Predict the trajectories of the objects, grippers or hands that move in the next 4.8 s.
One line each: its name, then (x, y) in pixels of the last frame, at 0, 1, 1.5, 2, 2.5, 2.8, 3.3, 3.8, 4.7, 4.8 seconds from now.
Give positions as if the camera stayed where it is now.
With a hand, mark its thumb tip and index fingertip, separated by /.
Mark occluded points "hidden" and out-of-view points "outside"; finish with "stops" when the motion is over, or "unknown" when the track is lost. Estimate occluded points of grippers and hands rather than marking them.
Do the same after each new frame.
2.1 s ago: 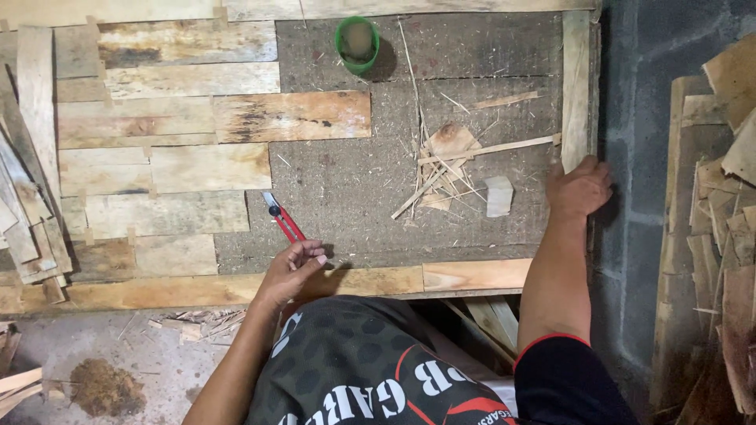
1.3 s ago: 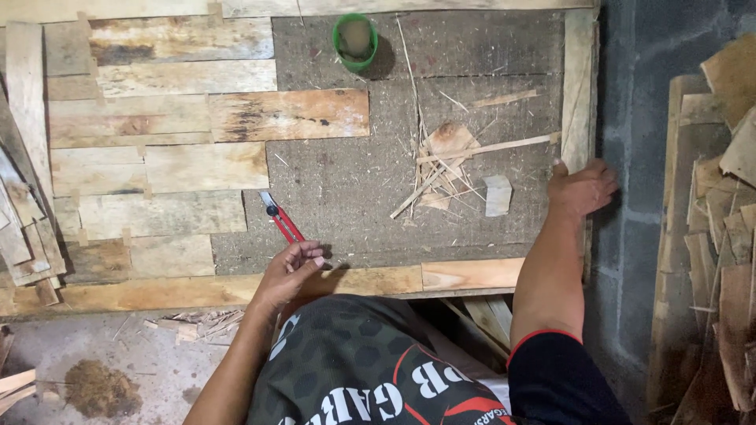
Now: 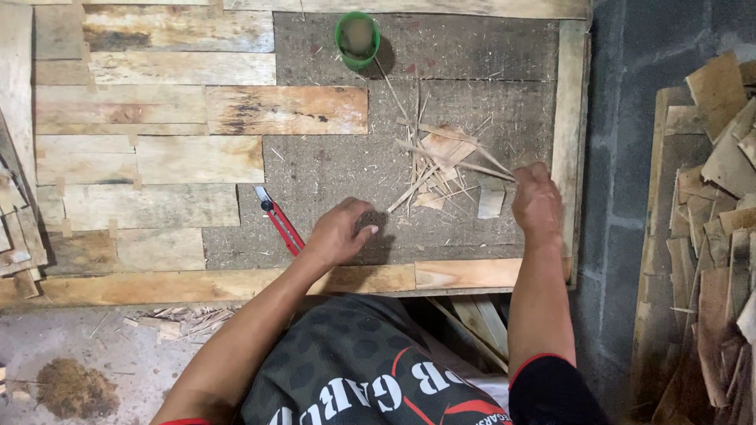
long narrow veneer strip: (458, 163) (410, 197) (363, 218) (358, 226) (349, 235) (348, 235) (355, 236) (348, 234) (332, 229) (325, 239)
whitish rectangular veneer piece: (491, 198) (491, 198) (491, 198) (453, 148) (424, 125) (422, 129) (472, 135) (419, 159) (316, 182) (305, 195)
long thin wood splinter: (391, 90) (391, 90) (391, 90) (391, 90) (391, 90) (400, 94) (461, 64) (359, 93) (242, 165) (229, 173)
left hand: (375, 232)/(372, 211) (403, 180)/(406, 193) (348, 177)/(360, 186) (341, 185)/(352, 196) (329, 191)/(342, 200) (328, 193)/(342, 199) (354, 191)/(359, 195) (435, 171)/(420, 163) (316, 183)/(315, 201) (309, 188)/(309, 195)
right hand: (530, 187)/(515, 177) (430, 199)/(427, 204) (447, 198)/(472, 173) (445, 161)/(472, 129) (417, 143)/(432, 106) (420, 147)/(436, 107) (462, 156)/(484, 116) (416, 186)/(427, 134) (404, 209)/(429, 165) (417, 184)/(448, 146)

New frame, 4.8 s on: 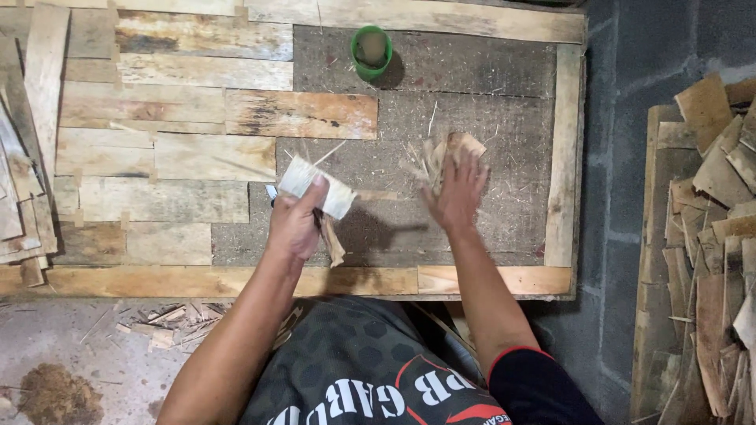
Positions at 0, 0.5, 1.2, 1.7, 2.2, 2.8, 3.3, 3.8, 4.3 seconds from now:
long narrow veneer strip: (331, 237) (345, 251) (388, 242) (412, 243) (390, 234) (277, 275) (244, 320) (224, 334) hidden
whitish rectangular veneer piece: (317, 189) (342, 206) (386, 193) hidden hidden (227, 226) (178, 287) (151, 324) hidden
long thin wood splinter: (242, 166) (294, 163) (349, 160) hidden hidden (102, 249) (71, 345) (50, 401) hidden
broad tan veneer piece with splinters: (455, 153) (434, 156) (450, 168) (416, 176) (384, 178) (234, 226) (175, 290) (148, 331) (128, 386)
bunch of small veneer scraps: hidden hidden (423, 159) (423, 159) (423, 159) (423, 159) (390, 187) (412, 202) (393, 193)
left hand: (321, 181)/(320, 190) (347, 198)/(346, 197) (389, 188)/(391, 189) (439, 193)/(425, 180) (387, 169)/(389, 185) (239, 221)/(249, 217) (189, 281)/(195, 269) (155, 314)/(168, 296) (140, 370)/(151, 351)
right hand: (421, 189)/(451, 152) (431, 184)/(453, 143) (454, 170)/(453, 160) (412, 195)/(422, 185) (423, 210)/(443, 163) (417, 166)/(439, 125) (388, 202)/(399, 157) (426, 187)/(454, 155) (390, 209)/(404, 181)

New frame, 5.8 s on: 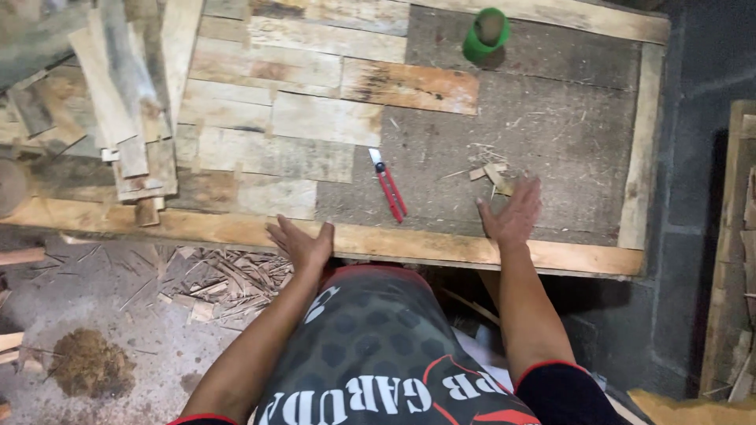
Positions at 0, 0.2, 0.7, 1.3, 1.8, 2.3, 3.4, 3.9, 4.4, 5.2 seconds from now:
bunch of small veneer scraps: (490, 175) (495, 174) (510, 170) (511, 165) (508, 158) (496, 171) (490, 164) (490, 168) (539, 135) hidden
left hand: (333, 224)/(276, 214) (337, 220)/(281, 213) (345, 233)/(291, 219) (350, 234)/(294, 220) (349, 231)/(295, 216) (348, 233)/(295, 218) (343, 236)/(296, 217) (342, 227)/(299, 216) (428, 199)/(412, 187) (248, 249)/(272, 234)
right hand: (479, 200)/(528, 175) (492, 187)/(539, 165) (552, 133)/(578, 113) (487, 212)/(512, 158) (526, 138)/(550, 112) (499, 198)/(531, 147) (492, 169)/(503, 157) (496, 170)/(510, 172) (545, 138)/(538, 144) (267, 258)/(269, 250)

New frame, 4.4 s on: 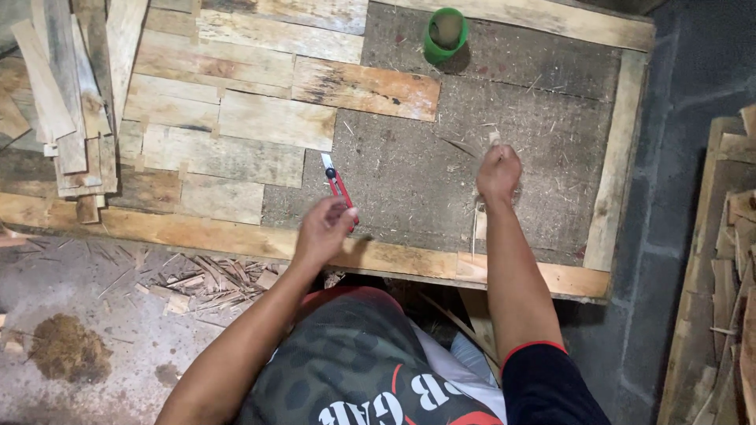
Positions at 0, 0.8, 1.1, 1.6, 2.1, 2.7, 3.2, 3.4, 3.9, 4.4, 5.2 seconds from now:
small veneer chip with thin tail: (480, 224) (480, 224) (480, 224) (480, 224) (468, 197) (454, 165) (443, 179) (452, 177) (454, 152) hidden hidden
left hand: (355, 213)/(345, 198) (162, 264)/(190, 247) (125, 300)/(136, 274) (93, 305)/(126, 283) (180, 226)/(184, 242) (255, 215)/(243, 232) (254, 227)/(226, 251) (255, 229)/(212, 259) (253, 232)/(217, 260) (255, 233)/(206, 264) (258, 232)/(230, 252)
right hand: (492, 147)/(486, 153) (177, 275)/(181, 266) (114, 325)/(100, 315) (207, 270)/(196, 234) (480, 189)/(519, 190) (479, 138)/(497, 117) (424, 194)/(456, 155) (430, 196)/(475, 160) (448, 147)/(453, 126) (444, 152)/(450, 145) (430, 129)/(439, 127)

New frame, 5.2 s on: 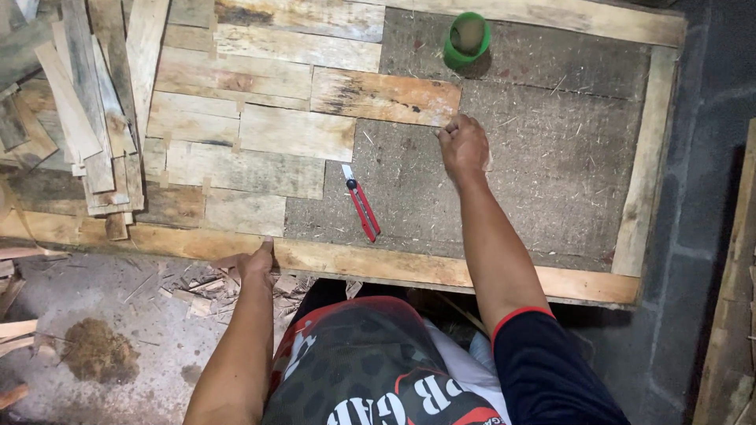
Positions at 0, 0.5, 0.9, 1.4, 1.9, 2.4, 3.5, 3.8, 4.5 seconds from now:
small veneer chip with thin tail: hidden (487, 160) (487, 160) (487, 160) (487, 160) (487, 160) (481, 187) (477, 173) (487, 187)
left hand: (271, 239)/(245, 259) (272, 236)/(249, 257) (276, 238)/(234, 267) (278, 236)/(245, 261) (276, 234)/(241, 262) (273, 234)/(251, 258) (274, 232)/(236, 264) (273, 231)/(238, 260) (263, 242)/(227, 262)
right hand: (440, 135)/(450, 132) (409, 133)/(408, 131) (412, 126)/(410, 127) (490, 154)/(497, 142) (500, 153)/(492, 141) (514, 135)/(507, 129) (475, 163)/(473, 156) (450, 185)/(488, 148) (458, 208)/(468, 184)

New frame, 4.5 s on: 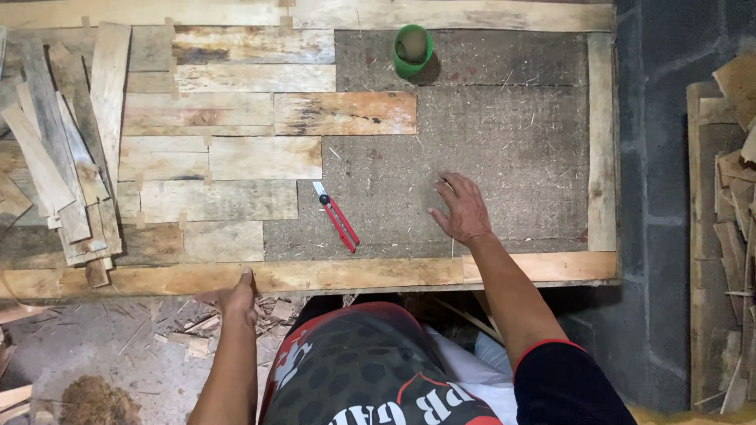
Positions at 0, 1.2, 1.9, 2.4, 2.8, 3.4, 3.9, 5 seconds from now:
small veneer chip with thin tail: (446, 187) (479, 201) hidden hidden hidden hidden hidden hidden
left hand: (250, 271)/(218, 296) (312, 241)/(283, 224) (331, 214)/(361, 220) (242, 267)/(263, 259) (183, 319)/(193, 313) (258, 242)/(208, 240) (391, 266)/(381, 224) (389, 269)/(385, 233)
right hand: (433, 209)/(438, 184) (476, 168)/(483, 170) (339, 233)/(344, 233) (230, 285)/(232, 251) (307, 255)/(312, 233) (499, 206)/(505, 204) (484, 178)/(463, 155) (476, 213)/(471, 209)

